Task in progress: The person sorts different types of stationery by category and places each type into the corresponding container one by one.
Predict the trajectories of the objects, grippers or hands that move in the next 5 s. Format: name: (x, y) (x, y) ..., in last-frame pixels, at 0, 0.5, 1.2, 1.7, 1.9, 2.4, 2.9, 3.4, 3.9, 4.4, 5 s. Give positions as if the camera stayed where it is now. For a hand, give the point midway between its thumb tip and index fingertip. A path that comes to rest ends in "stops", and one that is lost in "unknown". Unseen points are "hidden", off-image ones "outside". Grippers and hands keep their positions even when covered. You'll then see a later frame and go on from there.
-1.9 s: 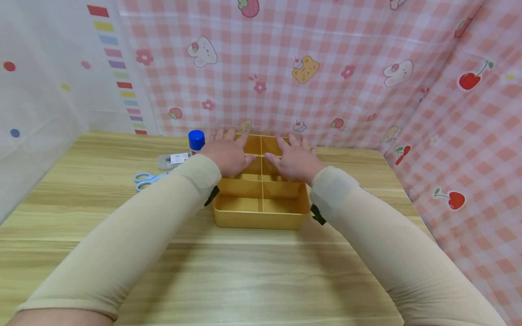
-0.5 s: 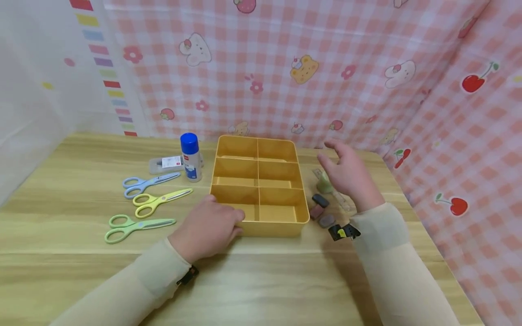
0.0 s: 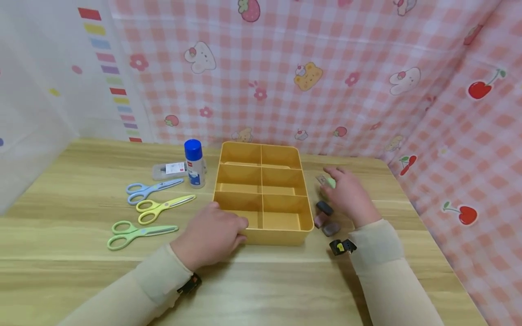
pale green correction tape: (329, 183) (328, 188) (325, 191) (324, 191) (325, 192) (322, 169) (292, 146) (282, 153) (278, 160) stops
right hand: (318, 176) (319, 181) (323, 185) (324, 185) (324, 185) (320, 163) (292, 144) (281, 150) (276, 159) (274, 162) (273, 162)

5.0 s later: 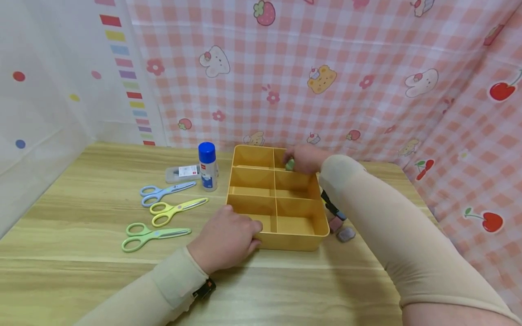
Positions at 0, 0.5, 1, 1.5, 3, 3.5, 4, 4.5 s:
clear pinkish plastic ruler: (345, 190) (345, 190) (345, 190) (345, 190) (353, 200) stops
right hand: (285, 166) (284, 166) (284, 163) (324, 151) (351, 204) (353, 213) (353, 214) (357, 213)

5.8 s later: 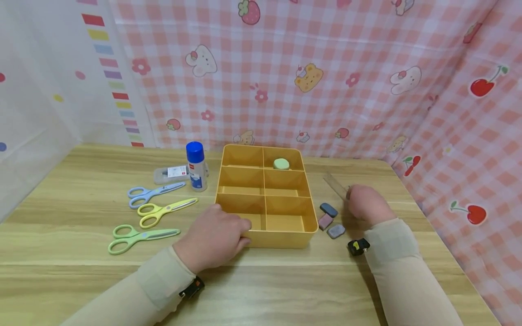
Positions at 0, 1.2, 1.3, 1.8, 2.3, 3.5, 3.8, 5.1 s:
clear pinkish plastic ruler: (339, 188) (349, 154) (349, 154) (345, 155) (342, 154) (327, 154) (321, 155) (302, 181)
right hand: (345, 199) (347, 171) (346, 170) (343, 168) (339, 167) (327, 168) (323, 169) (303, 179)

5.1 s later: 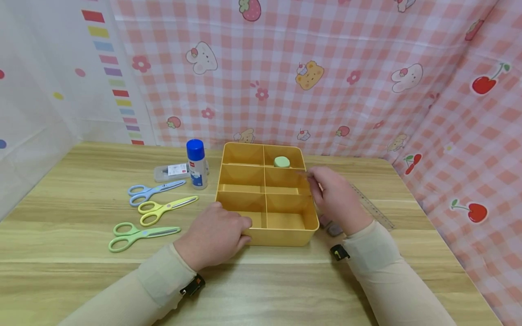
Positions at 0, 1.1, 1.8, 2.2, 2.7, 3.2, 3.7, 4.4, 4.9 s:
clear pinkish plastic ruler: (303, 179) (308, 173) (311, 169) (310, 167) (309, 166) (310, 167) (311, 168) (308, 170) (307, 173)

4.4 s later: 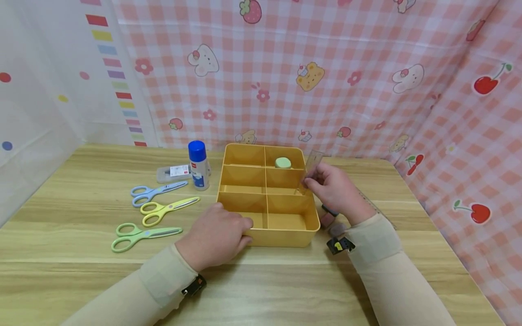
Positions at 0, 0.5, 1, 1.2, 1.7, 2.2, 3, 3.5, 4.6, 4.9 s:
clear pinkish plastic ruler: (309, 171) (308, 174) (304, 179) (303, 181) (303, 186) (303, 191) (299, 193) stops
right hand: (302, 180) (300, 182) (300, 183) (299, 183) (300, 185) (300, 187) (302, 194) (314, 182) (358, 177) (360, 187)

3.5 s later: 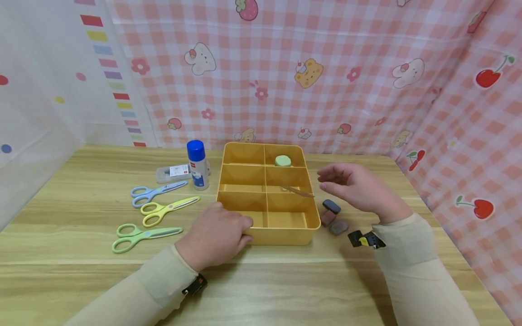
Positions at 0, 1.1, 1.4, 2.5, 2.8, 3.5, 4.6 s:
clear plastic ruler with markings: (373, 204) (373, 204) (373, 204) (360, 193) stops
right hand: (314, 180) (358, 175) (360, 184) (356, 202) stops

